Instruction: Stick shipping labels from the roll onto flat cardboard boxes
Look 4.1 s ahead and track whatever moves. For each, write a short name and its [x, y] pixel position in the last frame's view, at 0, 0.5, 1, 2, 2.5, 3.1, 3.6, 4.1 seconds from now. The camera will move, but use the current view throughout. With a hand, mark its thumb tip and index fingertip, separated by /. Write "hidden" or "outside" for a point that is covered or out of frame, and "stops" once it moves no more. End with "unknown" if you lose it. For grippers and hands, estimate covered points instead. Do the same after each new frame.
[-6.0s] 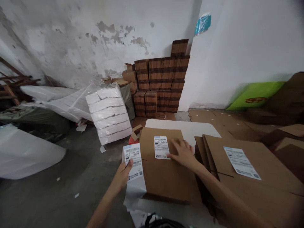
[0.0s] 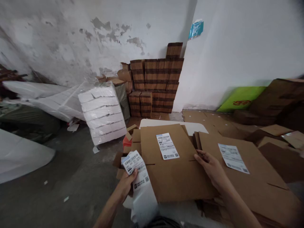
strip of shipping labels: [137, 172] [135, 175] [135, 166] [126, 159] [122, 158] [133, 169] [114, 169] [124, 165]
flat cardboard box: [173, 163] [176, 161] [237, 168] [237, 168] hidden hidden hidden hidden
flat cardboard box: hidden hidden [157, 152] [157, 152] [241, 160] [230, 162] stops
white shipping label: [167, 146] [170, 145] [232, 155] [232, 155] hidden hidden hidden hidden
white shipping label: hidden hidden [134, 164] [157, 138] [237, 144] [223, 149] stops
white shipping label: hidden hidden hidden hidden [121, 157] [131, 162] [153, 162] [158, 158]
left hand: [138, 167]/[139, 163] [135, 171]/[136, 169] [137, 167]/[137, 156] [126, 152]/[129, 155] [122, 152]/[122, 150] [128, 156]/[138, 159] [112, 159]/[116, 158] [122, 160]/[123, 159]
right hand: [194, 155]/[194, 151] [199, 156]/[200, 152] [179, 155]/[176, 150] [162, 144]/[168, 135] [266, 144]/[263, 144] [141, 167]/[136, 163] [151, 152]/[152, 145] [176, 153]/[178, 149]

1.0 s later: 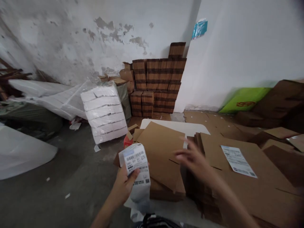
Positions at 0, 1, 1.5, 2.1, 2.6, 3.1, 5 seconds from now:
strip of shipping labels: [137, 167] [128, 160] [124, 159] [135, 170] [116, 169] [126, 166] hidden
flat cardboard box: [161, 154] [161, 154] [246, 164] [235, 166] [235, 166] [235, 166] hidden
flat cardboard box: hidden hidden [152, 152] [152, 152] [152, 152] [157, 153] [248, 173]
white shipping label: [136, 165] [159, 139] [242, 148] [227, 152] [227, 152] [227, 152] hidden
white shipping label: hidden hidden [122, 157] [133, 162] [154, 164] [159, 159] [248, 177]
left hand: [139, 168]/[139, 157] [128, 152]/[130, 156] [124, 152]/[124, 151] [130, 157]/[140, 160] [114, 159]/[117, 158] [123, 161]/[125, 159] unknown
right hand: [183, 158]/[179, 152] [164, 145]/[171, 136] [273, 149]/[270, 149] [143, 168]/[137, 164] [153, 153]/[154, 147] [178, 155]/[181, 151] unknown

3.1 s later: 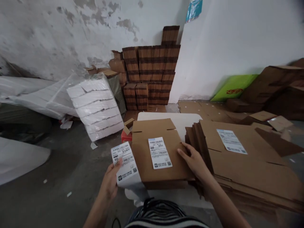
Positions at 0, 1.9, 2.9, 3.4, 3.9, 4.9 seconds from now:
strip of shipping labels: [125, 166] hidden [126, 179] [131, 177] [142, 168] [125, 180]
flat cardboard box: [159, 151] [246, 158] [246, 158] [246, 158] hidden hidden
flat cardboard box: hidden [174, 138] [174, 138] [172, 152] [255, 163] [255, 163]
white shipping label: [160, 153] [244, 161] [244, 161] [244, 161] hidden hidden
white shipping label: [124, 163] hidden [163, 162] [166, 162] [260, 170] [260, 170]
white shipping label: hidden hidden hidden hidden [143, 169] [156, 164]

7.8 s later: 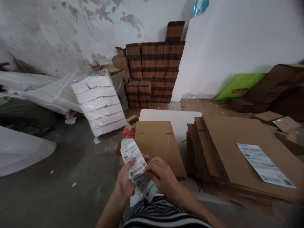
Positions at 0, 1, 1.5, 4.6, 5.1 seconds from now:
strip of shipping labels: [136, 165] [128, 160] [144, 163] [134, 162] [147, 158]
flat cardboard box: [158, 147] [213, 151] [256, 155] hidden hidden
flat cardboard box: hidden hidden hidden [174, 142] [262, 152]
white shipping label: [133, 158] [208, 161] [265, 162] hidden hidden
white shipping label: hidden [126, 156] [144, 158] [285, 163] hidden
white shipping label: hidden hidden hidden [174, 148] [271, 158]
left hand: [133, 158]/[141, 156] [128, 157]/[130, 152] unknown

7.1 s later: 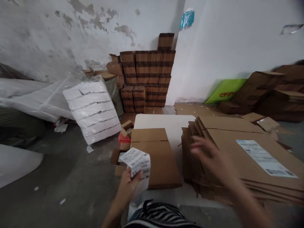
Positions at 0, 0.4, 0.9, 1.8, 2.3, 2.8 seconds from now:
strip of shipping labels: [138, 165] [136, 179] [130, 179] [127, 172] [125, 169] [140, 170]
flat cardboard box: [155, 156] [155, 156] [155, 156] [155, 156] [165, 147] [235, 147]
white shipping label: hidden hidden [128, 172] [152, 161] [162, 153] [242, 152]
left hand: [143, 171]/[141, 163] [133, 168]/[139, 165] [129, 170]/[136, 167] unknown
right hand: [176, 156]/[176, 143] [145, 173]/[141, 160] [144, 177]/[141, 182] [152, 159]/[153, 146] [185, 143]/[189, 137] [194, 147]/[192, 142]

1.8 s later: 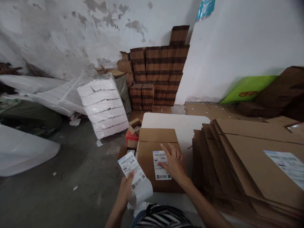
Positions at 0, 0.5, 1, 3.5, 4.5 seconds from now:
strip of shipping labels: [135, 174] [133, 170] [149, 174] [152, 184] [132, 181]
flat cardboard box: [161, 158] [179, 152] [279, 163] hidden hidden
flat cardboard box: hidden hidden hidden [178, 158] [164, 163]
white shipping label: [162, 165] [175, 158] [290, 172] hidden hidden
white shipping label: hidden hidden [147, 169] outside outside
white shipping label: hidden hidden hidden [152, 181] [164, 165]
right hand: [161, 161]/[162, 148] [202, 149]/[207, 142] [214, 156]/[212, 150] [163, 188]/[159, 189] [182, 166]/[185, 162]

